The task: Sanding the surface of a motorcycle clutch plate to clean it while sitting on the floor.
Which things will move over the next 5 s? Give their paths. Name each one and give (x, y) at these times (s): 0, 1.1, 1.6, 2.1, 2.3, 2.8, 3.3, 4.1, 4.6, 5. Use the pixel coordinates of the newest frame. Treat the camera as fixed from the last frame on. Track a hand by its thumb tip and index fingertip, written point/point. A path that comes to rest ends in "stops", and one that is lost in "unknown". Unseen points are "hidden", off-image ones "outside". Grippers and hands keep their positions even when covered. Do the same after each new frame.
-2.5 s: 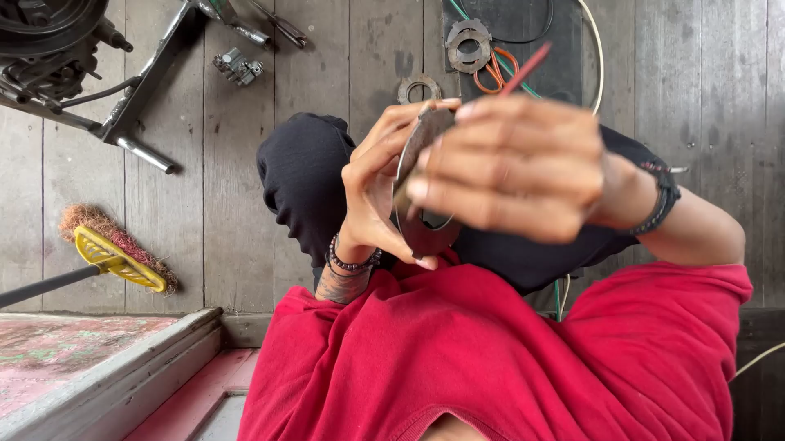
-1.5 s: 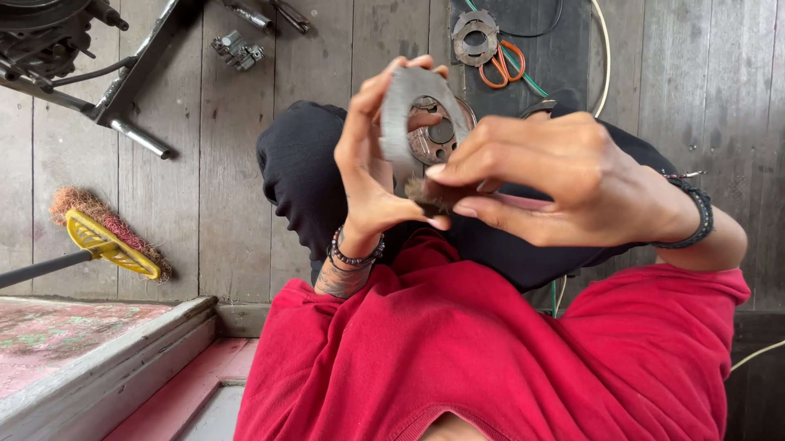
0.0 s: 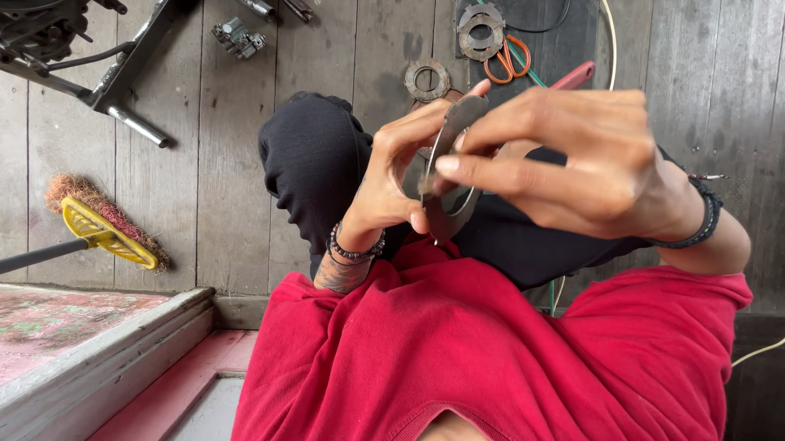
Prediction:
steel clutch plate ring: (456, 172) (445, 193) (432, 157) (371, 136) (365, 140) (378, 171) (394, 182) (430, 180) (426, 182) (445, 181)
red-handled wire brush: (509, 129) (519, 72) (478, 135) (491, 174) (486, 194) (500, 134) (514, 149) (510, 111) (508, 130) (512, 124)
left hand: (428, 235)/(485, 119) (419, 260)/(443, 180) (449, 199)/(466, 141) (372, 234)/(333, 53) (406, 233)/(322, 60) (377, 153)/(394, 96) (383, 275)/(404, 95) (438, 278)/(431, 110) (425, 272)/(447, 148) (440, 267)/(464, 144)
right hand: (478, 161)/(453, 167) (471, 127)/(450, 137) (442, 188)/(422, 189) (472, 176)/(444, 160) (467, 194)/(442, 181) (478, 141)/(452, 112) (489, 160)/(467, 136) (485, 129)/(484, 92) (482, 135)/(475, 105) (486, 124)/(481, 98)

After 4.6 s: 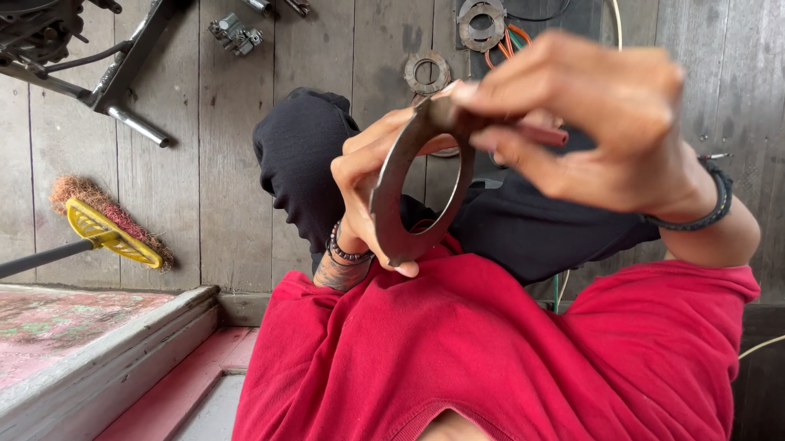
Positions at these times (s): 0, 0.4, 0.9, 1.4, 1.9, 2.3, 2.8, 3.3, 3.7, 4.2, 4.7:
steel clutch plate ring: (423, 180) (443, 178) (431, 188) (443, 186) (434, 177) (438, 177) (439, 190) (434, 182) (432, 183) (432, 187) (434, 178)
red-handled wire brush: (505, 126) (509, 119) (505, 122) (512, 69) (504, 119) (505, 119) (519, 74) (504, 128) (525, 85) (509, 87) (496, 109)
left hand: (423, 271)/(444, 145) (438, 265)/(461, 140) (408, 277)/(458, 160) (425, 266)/(464, 154) (417, 271)/(461, 160) (416, 270)/(430, 161) (416, 270)/(452, 172) (409, 279)/(463, 168) (407, 270)/(453, 179) (414, 273)/(466, 175) (413, 271)/(468, 165)
right hand: (479, 131)/(471, 101) (482, 120)/(477, 93) (461, 172)/(434, 172) (441, 159)/(434, 153) (428, 213)/(409, 208) (425, 207)/(408, 205) (451, 141)/(433, 145) (431, 206)/(417, 206) (453, 160)/(430, 158) (447, 170)/(429, 175) (428, 205)/(411, 203)

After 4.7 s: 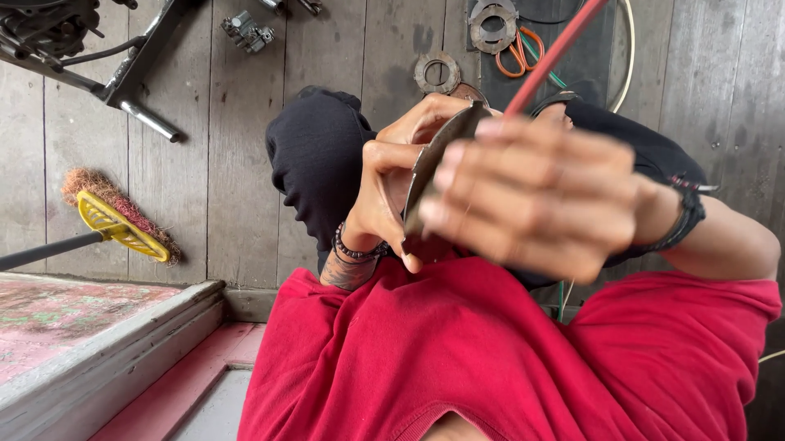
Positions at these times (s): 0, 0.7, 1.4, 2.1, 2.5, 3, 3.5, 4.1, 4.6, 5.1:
steel clutch plate ring: (444, 180) (445, 179) (443, 162) (458, 160) (452, 153) (437, 139) (424, 135) (457, 146) (386, 139) (368, 136)
red-handled wire brush: (509, 113) (503, 125) (502, 117) (516, 94) (508, 136) (482, 203) (465, 207) (491, 200) (505, 131) (505, 151)
left hand: (420, 272)/(478, 168) (433, 280)/(453, 160) (462, 261)/(461, 127) (462, 250)/(472, 118) (460, 248)/(472, 130) (442, 234)/(467, 121) (414, 234)/(440, 90) (458, 240)/(478, 138) (405, 243)/(363, 56) (396, 240)/(347, 65)
right hand: (438, 206)/(421, 204) (437, 209)/(417, 214) (472, 127)/(475, 87) (488, 90)/(484, 66) (471, 133)/(461, 114) (448, 182)/(430, 185) (442, 191)/(428, 195) (464, 201)/(462, 183) (483, 129)/(466, 102) (480, 153)/(461, 126)

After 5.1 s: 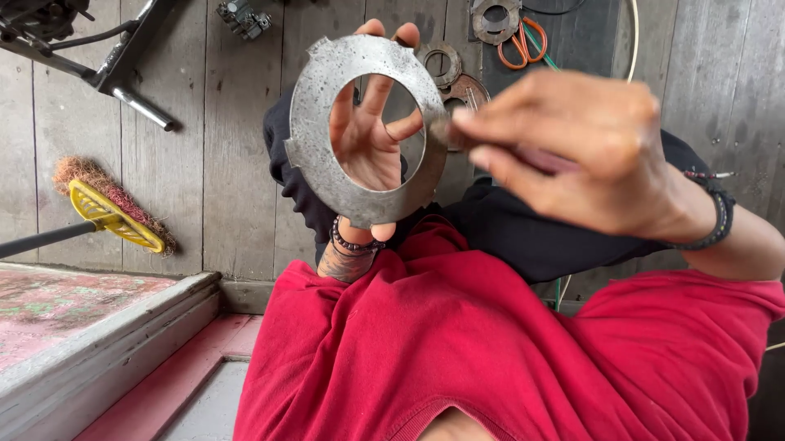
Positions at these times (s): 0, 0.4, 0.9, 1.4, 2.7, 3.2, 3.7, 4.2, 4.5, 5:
steel clutch plate ring: (368, 130) (401, 173) (438, 182) (455, 152) (466, 152) (507, 156) (544, 131) (511, 114) (499, 110) (495, 120)
red-handled wire brush: (509, 147) (526, 159) (535, 137) (492, 216) (507, 227) (609, 143) (626, 168) (598, 170) (574, 193) (575, 170)
left hand: (396, 236)/(347, 55) (392, 273)/(419, 101) (407, 274)/(471, 178) (450, 245)/(482, 149) (448, 236)/(482, 159) (516, 231)/(506, 91) (466, 155)/(512, 54) (478, 144)/(497, 85) (483, 145)/(480, 79) (494, 176)/(484, 95)
right hand: (483, 148)/(464, 120) (497, 155)/(479, 129) (493, 120)/(499, 97) (462, 202)/(451, 192) (479, 224)/(458, 214) (567, 198)/(588, 63) (610, 153)/(662, 89) (619, 153)/(649, 115) (556, 182)/(564, 156) (572, 199)/(585, 162)

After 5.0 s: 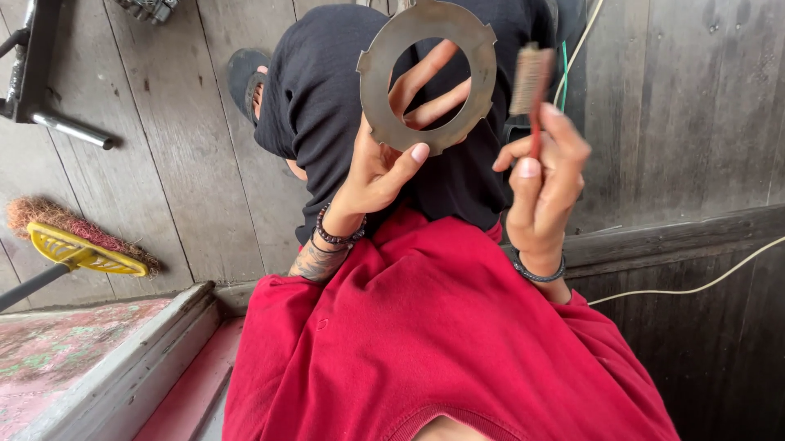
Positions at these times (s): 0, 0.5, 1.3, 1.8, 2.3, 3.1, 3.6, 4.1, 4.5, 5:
steel clutch plate ring: (428, 78) (418, 77) (413, 140) (394, 124) (387, 121) (383, 135) (395, 139) (394, 142) (378, 142) (371, 145)
red-handled wire brush: (535, 123) (486, 139) (484, 134) (468, 130) (462, 125) (457, 132) (484, 122) (578, 112) (567, 121) hidden
left hand: (441, 147)/(407, 51) (431, 146)/(394, 66) (410, 191)/(382, 110) (401, 175)/(372, 101) (392, 165)/(364, 98) (376, 183)/(358, 110) (381, 181)/(355, 88) (383, 191)/(362, 90) (371, 195)/(348, 94) (370, 185)/(333, 79)
right hand: (535, 159)/(546, 109) (490, 169)/(486, 129) (496, 165)/(497, 138) (483, 156)/(481, 134) (475, 150)/(473, 124) (468, 153)/(462, 129) (499, 153)/(498, 110) (554, 162)/(585, 123) (549, 126)/(552, 133) (541, 92)/(553, 89)

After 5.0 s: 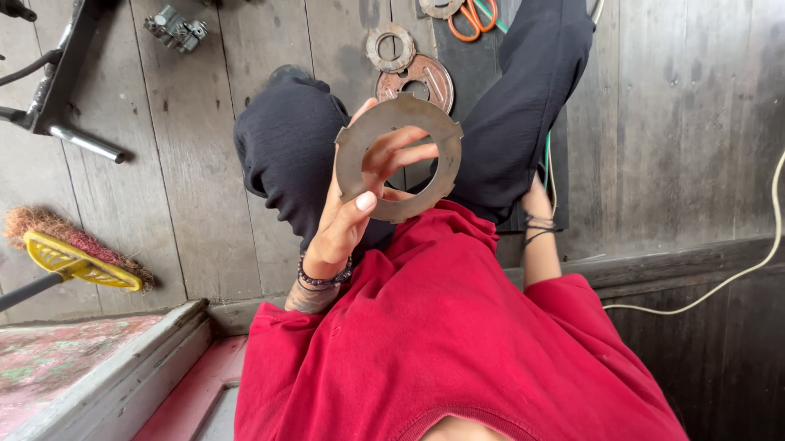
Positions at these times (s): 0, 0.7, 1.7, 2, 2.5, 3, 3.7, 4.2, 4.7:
steel clutch plate ring: (397, 159) (404, 166) (415, 146) (410, 148) (413, 159) (414, 155) (410, 153) (407, 158) (398, 153)
red-handled wire brush: hidden hidden (529, 139) (479, 144) (464, 152) (448, 154) (424, 183) (460, 151) (467, 157)
left hand: (394, 194)/(369, 102) (381, 205)/(384, 110) (391, 208)/(378, 94) (408, 201)/(378, 114) (395, 201)/(376, 111) (407, 194)/(383, 116) (390, 191)/(365, 118) (393, 200)/(372, 121) (377, 197)/(350, 112)
right hand: (531, 136)/(541, 134) (542, 117)/(548, 100) (530, 156)/(545, 124) (485, 171)/(489, 148) (472, 172)/(468, 144) (459, 175)/(451, 148) (433, 194)/(425, 177) (469, 171)/(467, 144) (475, 170)/(472, 147)

